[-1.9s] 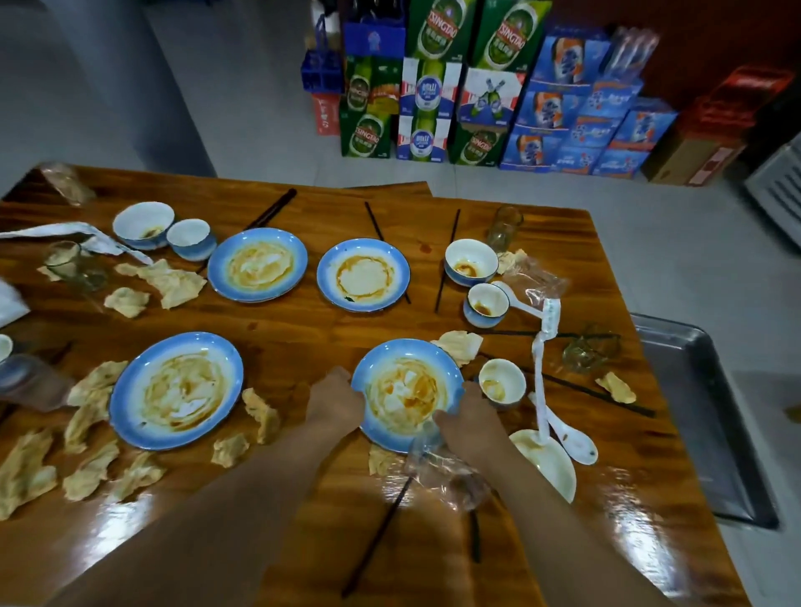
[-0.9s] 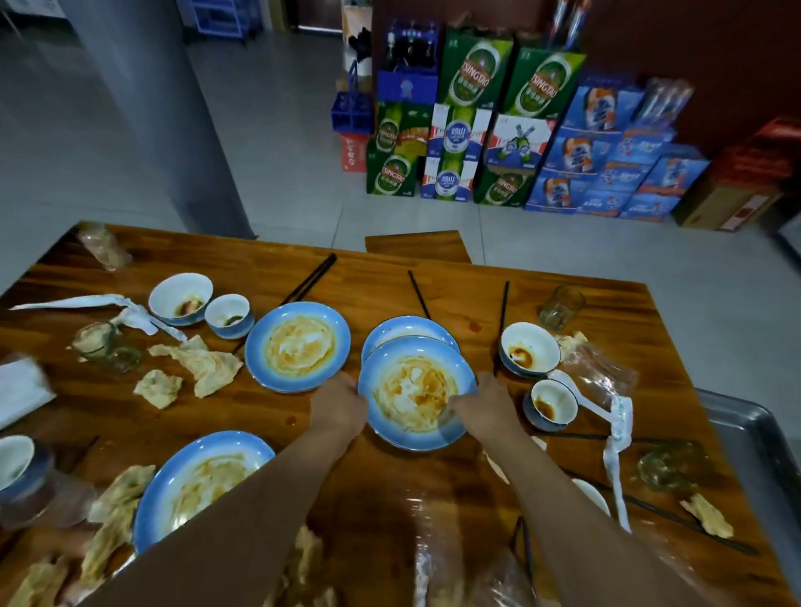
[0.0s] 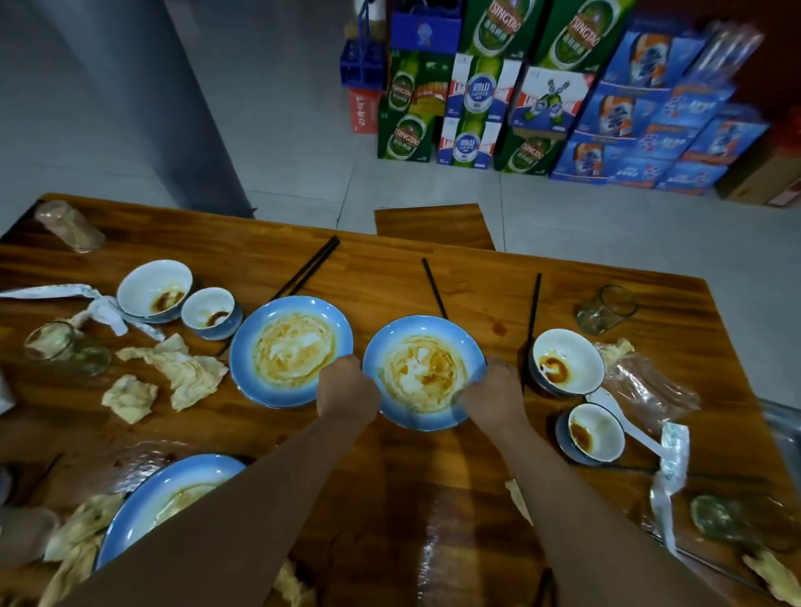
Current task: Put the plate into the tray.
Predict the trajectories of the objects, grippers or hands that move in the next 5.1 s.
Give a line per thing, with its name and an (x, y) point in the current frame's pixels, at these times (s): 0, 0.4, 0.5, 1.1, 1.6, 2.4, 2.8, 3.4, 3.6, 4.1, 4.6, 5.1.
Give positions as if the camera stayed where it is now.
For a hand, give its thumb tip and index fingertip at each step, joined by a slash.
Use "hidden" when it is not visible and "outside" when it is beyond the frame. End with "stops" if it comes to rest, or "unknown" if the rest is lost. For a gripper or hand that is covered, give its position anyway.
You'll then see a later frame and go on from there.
blue-rimmed dirty plate: (423, 372) (352, 360) (323, 359) (288, 353) (294, 362) (176, 544) (171, 565) (188, 552) (194, 551) outside outside outside
left hand: (363, 373)/(358, 372) (280, 372)/(283, 376) (251, 372)/(254, 380) (224, 366)/(224, 367) (226, 374)/(227, 383) outside/(82, 600) outside/(77, 600) (96, 600)/(110, 579) (97, 599)/(113, 577) outside/(129, 606) outside outside
right hand: (470, 393)/(483, 369) (419, 367)/(413, 342) (391, 367)/(384, 344) (345, 358)/(351, 330) (356, 364)/(352, 350) (272, 513)/(260, 492) (265, 541)/(251, 518) (249, 503)/(261, 499) (267, 497)/(271, 499) (332, 567)/(327, 575) outside outside

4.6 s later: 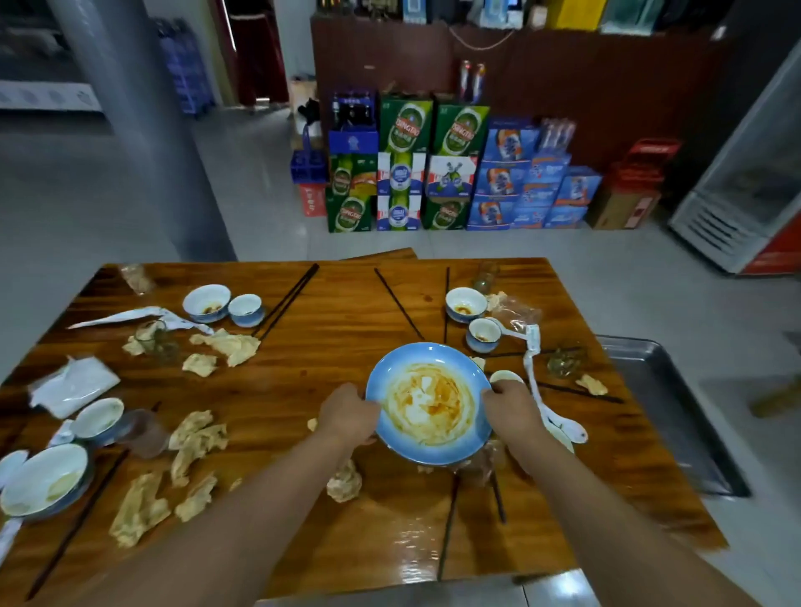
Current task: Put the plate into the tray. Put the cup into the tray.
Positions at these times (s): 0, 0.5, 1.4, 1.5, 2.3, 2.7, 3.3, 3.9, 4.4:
blue-rimmed dirty plate: (429, 403) (624, 414) (699, 363) (697, 359) (626, 371) (617, 377) (626, 371) stops
left hand: (371, 404)/(368, 402) (570, 407)/(567, 409) (656, 353)/(652, 353) (657, 350)/(657, 348) (602, 372)/(596, 372) (593, 376)/(586, 376) (612, 368)/(593, 363) (675, 342)/(650, 336) (647, 361)/(618, 355)
right hand: (489, 391)/(483, 406) (684, 405)/(668, 413) (754, 366)/(742, 371) (750, 360)/(735, 368) (654, 363)/(648, 371) (643, 371)/(637, 377) (632, 368)/(637, 368) (677, 350)/(680, 340) (666, 361)/(663, 341)

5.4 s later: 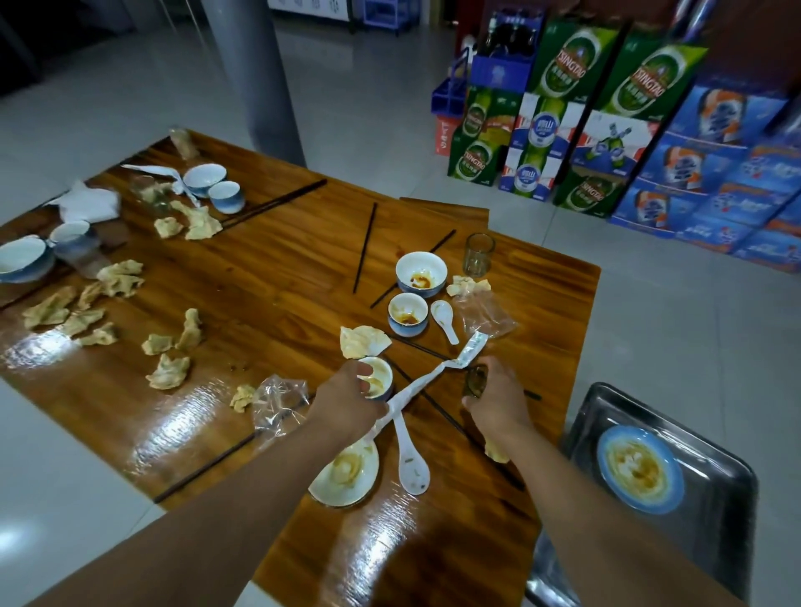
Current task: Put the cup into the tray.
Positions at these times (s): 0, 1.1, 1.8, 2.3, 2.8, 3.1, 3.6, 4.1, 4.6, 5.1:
greenish drinking glass: (477, 380) (496, 287) (513, 284) (583, 335) (724, 497) (717, 543) (647, 524) (631, 520) (664, 528) hidden
greenish drinking glass: (478, 254) (478, 254) (482, 253) (531, 292) (640, 430) (632, 492) (598, 497) (596, 502) (590, 507) (590, 507)
left hand: (387, 406)/(370, 369) (455, 268)/(453, 238) (484, 262)/(487, 230) (538, 304)/(545, 266) (654, 455)/(656, 410) (645, 517)/(645, 474) (605, 509)/(612, 486) (602, 520)/(608, 482) (620, 511)/(621, 474) (609, 450)/(591, 397)
right hand: (461, 395)/(478, 356) (475, 285)/(515, 274) (493, 282)/(529, 271) (557, 327)/(607, 323) (693, 492)/(743, 485) (698, 539)/(730, 534) (630, 526)/(654, 513) (622, 533)/(643, 512) (645, 529)/(686, 504) (643, 466)/(687, 429)

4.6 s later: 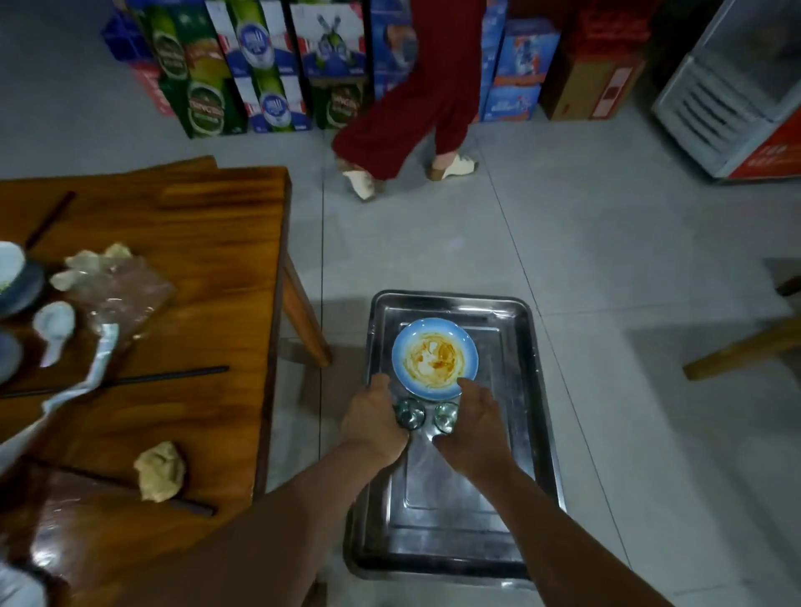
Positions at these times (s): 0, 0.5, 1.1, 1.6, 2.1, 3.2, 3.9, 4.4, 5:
left hand: (398, 428)/(391, 385) (221, 423)/(194, 350) unknown
right hand: (428, 430)/(458, 377) (285, 412)/(337, 321) outside unknown

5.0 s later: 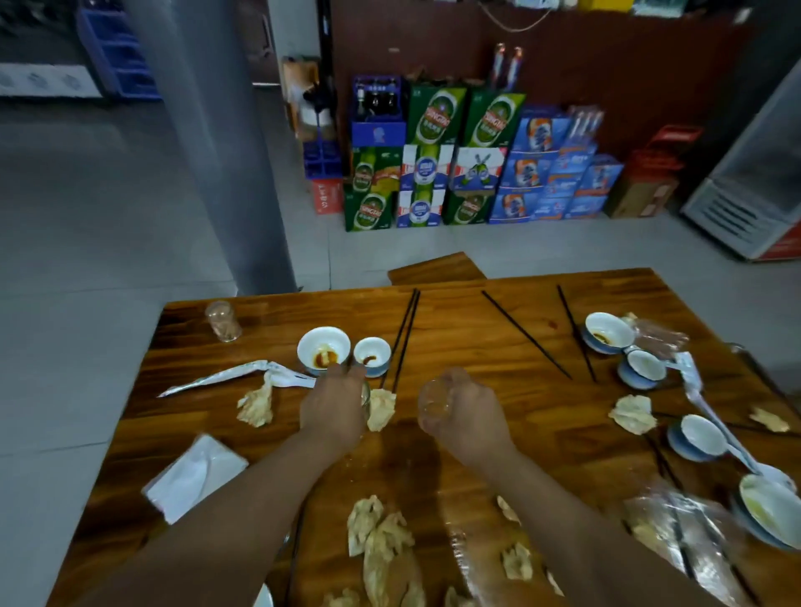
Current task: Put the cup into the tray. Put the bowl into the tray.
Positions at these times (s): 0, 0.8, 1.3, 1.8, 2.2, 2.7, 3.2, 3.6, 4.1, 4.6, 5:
greenish drinking glass: (358, 394) (725, 485) outside outside outside outside (780, 434) (756, 439) stops
clear ribbed cup: (434, 403) outside outside outside outside outside outside (774, 439) stops
left hand: (358, 409)/(361, 366) (748, 511)/(733, 448) outside outside outside outside (785, 440)/(770, 417) (764, 447)/(749, 429) (770, 450)/(746, 422) outside outside
right hand: (421, 410)/(439, 377) outside outside outside outside outside outside (772, 451)/(770, 431) (785, 452)/(779, 425) outside outside

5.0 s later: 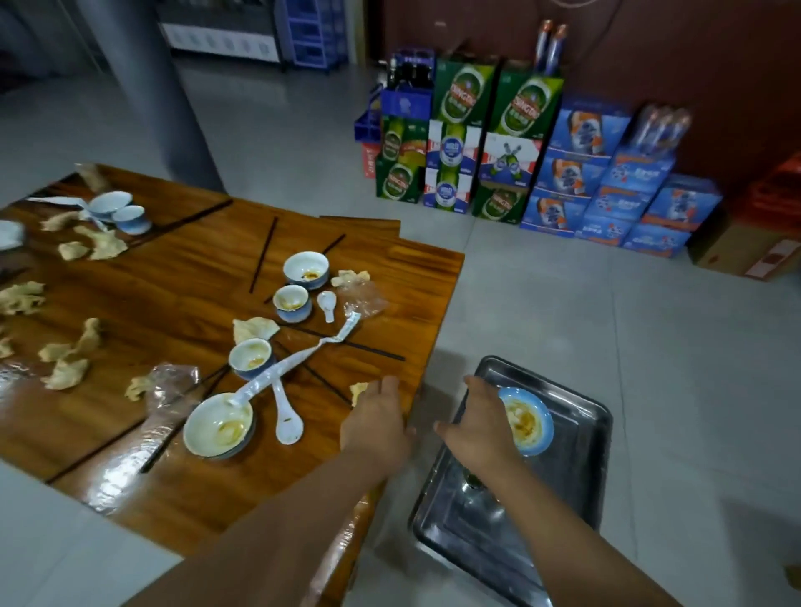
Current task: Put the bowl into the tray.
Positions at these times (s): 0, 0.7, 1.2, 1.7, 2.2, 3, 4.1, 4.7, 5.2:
small blue-and-white ceramic cup: (252, 358) (252, 358) (252, 358) (255, 349) (309, 314) (353, 331) (589, 499) (578, 499) (566, 480)
small blue-and-white ceramic cup: (292, 303) (292, 303) (292, 303) (292, 303) (292, 304) (323, 307) (529, 470) (546, 482) (539, 475)
left hand: (414, 420)/(399, 377) (198, 392)/(188, 355) (193, 377)/(188, 344) (210, 345)/(209, 317) (280, 313)/(270, 285) (317, 314)/(313, 278) (539, 493)/(542, 445) (554, 493)/(556, 460) (552, 489)/(548, 454)
right hand: (434, 418)/(463, 374) (252, 378)/(288, 338) (218, 373)/(254, 327) (232, 363)/(260, 328) (281, 323)/(320, 289) (322, 334)/(365, 313) (567, 505)/(608, 483) (563, 505)/(590, 484) (557, 488)/(578, 468)

